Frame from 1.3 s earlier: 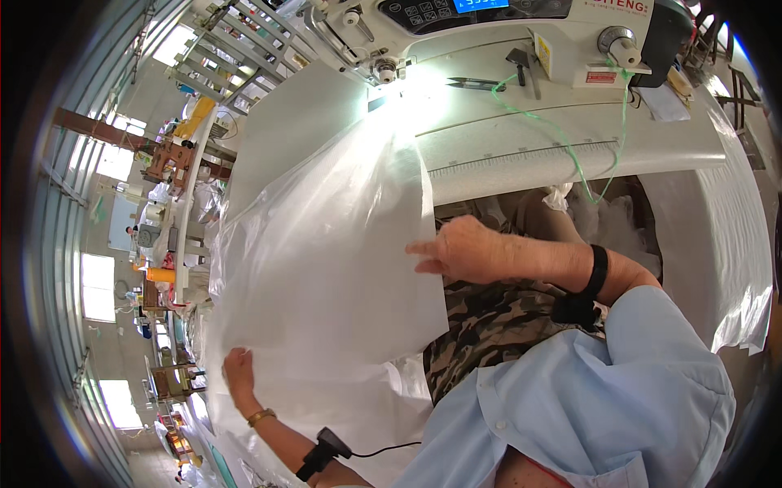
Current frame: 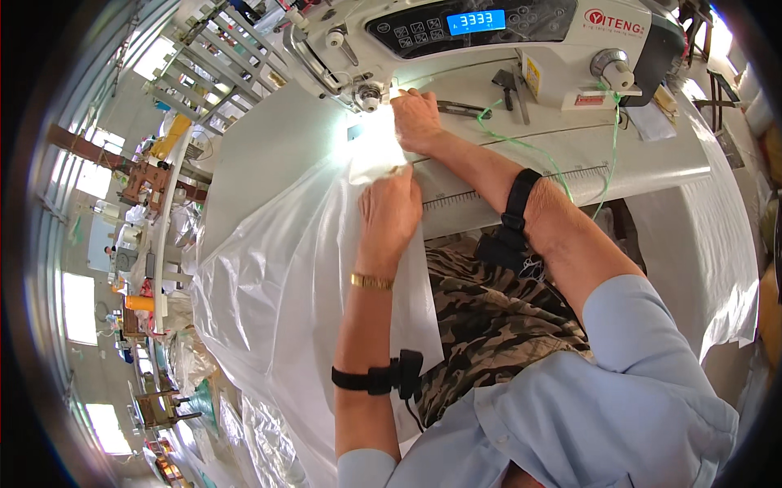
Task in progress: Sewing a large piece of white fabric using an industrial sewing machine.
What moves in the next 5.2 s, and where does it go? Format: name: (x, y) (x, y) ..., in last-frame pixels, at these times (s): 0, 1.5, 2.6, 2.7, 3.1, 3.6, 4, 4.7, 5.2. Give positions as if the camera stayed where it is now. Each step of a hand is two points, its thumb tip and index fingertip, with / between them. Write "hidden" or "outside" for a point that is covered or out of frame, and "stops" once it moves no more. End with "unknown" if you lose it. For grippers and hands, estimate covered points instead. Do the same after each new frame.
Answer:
large translucent white fabric sheet: (312, 281) (337, 310) (341, 326) (339, 328) (344, 326) (339, 334) (330, 332) (336, 329) (338, 334)
left hand: (411, 181)/(406, 168) (306, 414)/(312, 413) (396, 385)/(375, 371) (403, 365)/(381, 353) (409, 341)/(410, 343) (396, 339)/(389, 346) (373, 341)/(375, 339) (436, 340)/(435, 325) (422, 340)/(424, 338)
right hand: (400, 128)/(393, 119) (409, 301)/(405, 296) (411, 392)/(407, 375) (411, 388)/(407, 373) (429, 387)/(412, 379) (439, 408)/(424, 403) (424, 304)/(422, 272) (477, 269)/(489, 259) (487, 299)/(490, 292)

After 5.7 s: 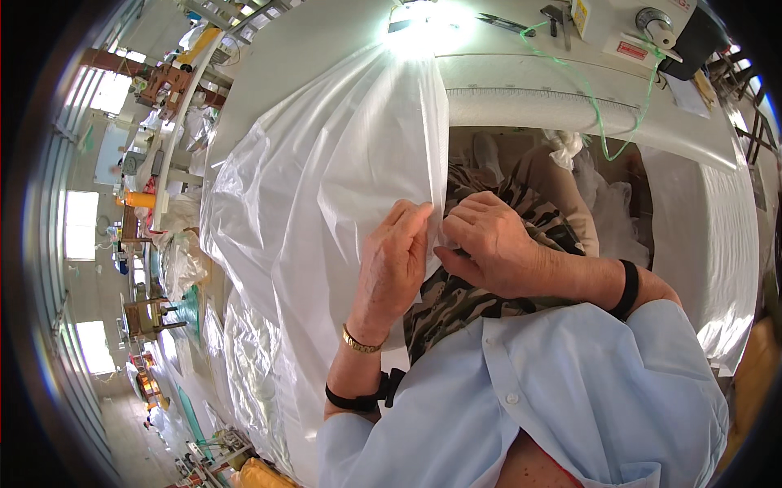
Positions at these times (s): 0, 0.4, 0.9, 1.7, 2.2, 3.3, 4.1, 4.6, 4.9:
large translucent white fabric sheet: (324, 207) (329, 211) (325, 184) (305, 182) (293, 178) (287, 162) (300, 153) (299, 149) (299, 160)
left hand: (424, 222)/(430, 208) (441, 224)/(434, 227) (352, 215)/(350, 208) (394, 241)/(397, 233) (394, 118)/(399, 105) (376, 28)/(382, 27) (429, 61)/(418, 65) (418, 60)/(412, 69) (420, 54)/(415, 52)
right hand: (448, 250)/(457, 242) (437, 284)/(439, 275) (440, 152)/(447, 150) (433, 149)/(419, 139) (439, 123)/(436, 110) (434, 126)/(441, 115) (433, 128)/(439, 114) (425, 130)/(426, 119) (441, 42)/(438, 27)

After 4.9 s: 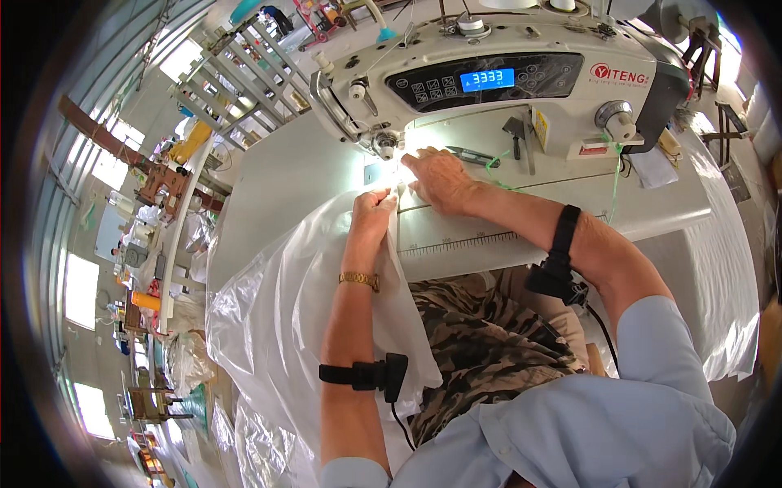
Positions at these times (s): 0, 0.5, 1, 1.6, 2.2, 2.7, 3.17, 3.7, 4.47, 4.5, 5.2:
large translucent white fabric sheet: (299, 311) (300, 309) (304, 309) (302, 313) (301, 307) (306, 300) (306, 317) (327, 346) (323, 355) stops
left hand: (394, 196)/(389, 191) (394, 198)/(388, 191) (397, 198)/(395, 182) (393, 195)/(395, 185) (395, 202)/(392, 192) (394, 198)/(391, 183) (393, 212)/(386, 200) (432, 355)/(424, 350) (421, 358)/(421, 346) (419, 358)/(419, 346) (425, 354)/(423, 350)
right hand: (411, 182)/(407, 165) (397, 177)/(401, 175) (404, 176)/(406, 173) (416, 190)/(410, 184) (414, 190)/(407, 184) (418, 184)/(414, 181) (432, 260)/(429, 251) (449, 352)/(451, 342) (452, 369)/(455, 360) (455, 367)/(458, 359) (441, 377)/(440, 372)

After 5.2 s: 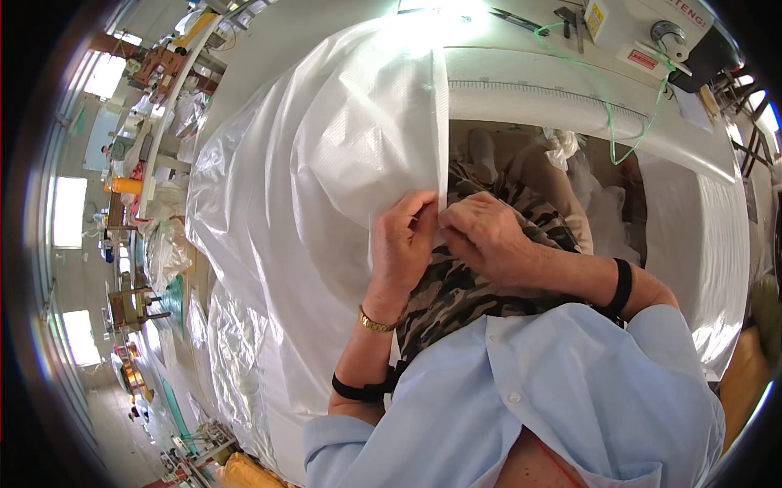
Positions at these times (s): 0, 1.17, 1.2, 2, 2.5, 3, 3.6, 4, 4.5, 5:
large translucent white fabric sheet: (312, 195) (295, 187) (295, 190) (268, 185) (270, 170) (272, 161) (270, 166) (281, 166) (281, 165) (284, 148)
left hand: (438, 203)/(436, 199) (407, 220)/(405, 213) (410, 219)/(409, 209) (417, 213)/(394, 194) (397, 200)/(391, 201) (387, 211)/(382, 190) (398, 218)/(395, 183) (405, 189)/(397, 166) (399, 190)/(396, 168) (390, 188)/(387, 173)
right hand: (451, 237)/(453, 229) (432, 132)/(433, 124) (430, 113)/(432, 106) (423, 171)/(410, 156) (404, 170)/(410, 155) (398, 173)/(406, 156) (404, 166)/(410, 149) (409, 152)/(417, 131) (420, 117)/(432, 94) (417, 106)/(428, 88)

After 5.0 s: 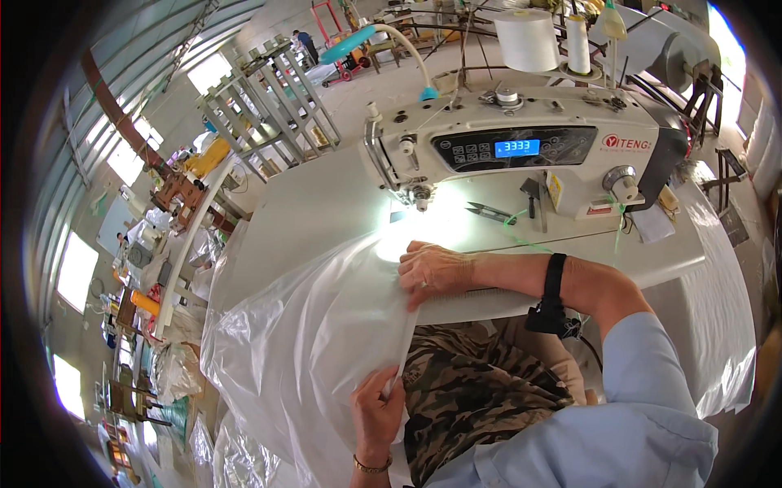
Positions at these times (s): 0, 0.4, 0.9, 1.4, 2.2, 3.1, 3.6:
large translucent white fabric sheet: (312, 348) (314, 343) (320, 337) (324, 347) (328, 328) (315, 307) (308, 321)
left hand: (399, 382)/(396, 370) (391, 382)/(390, 370) (392, 382)/(391, 372) (426, 384)/(430, 372) (423, 328)/(422, 328) (413, 268)/(412, 265) (411, 267)/(408, 263)
right hand: (414, 309)/(422, 291) (410, 301)/(418, 281) (411, 283)/(418, 261) (415, 276)/(422, 252) (420, 267)/(429, 239) (424, 260)/(424, 246) (424, 260)/(421, 246)

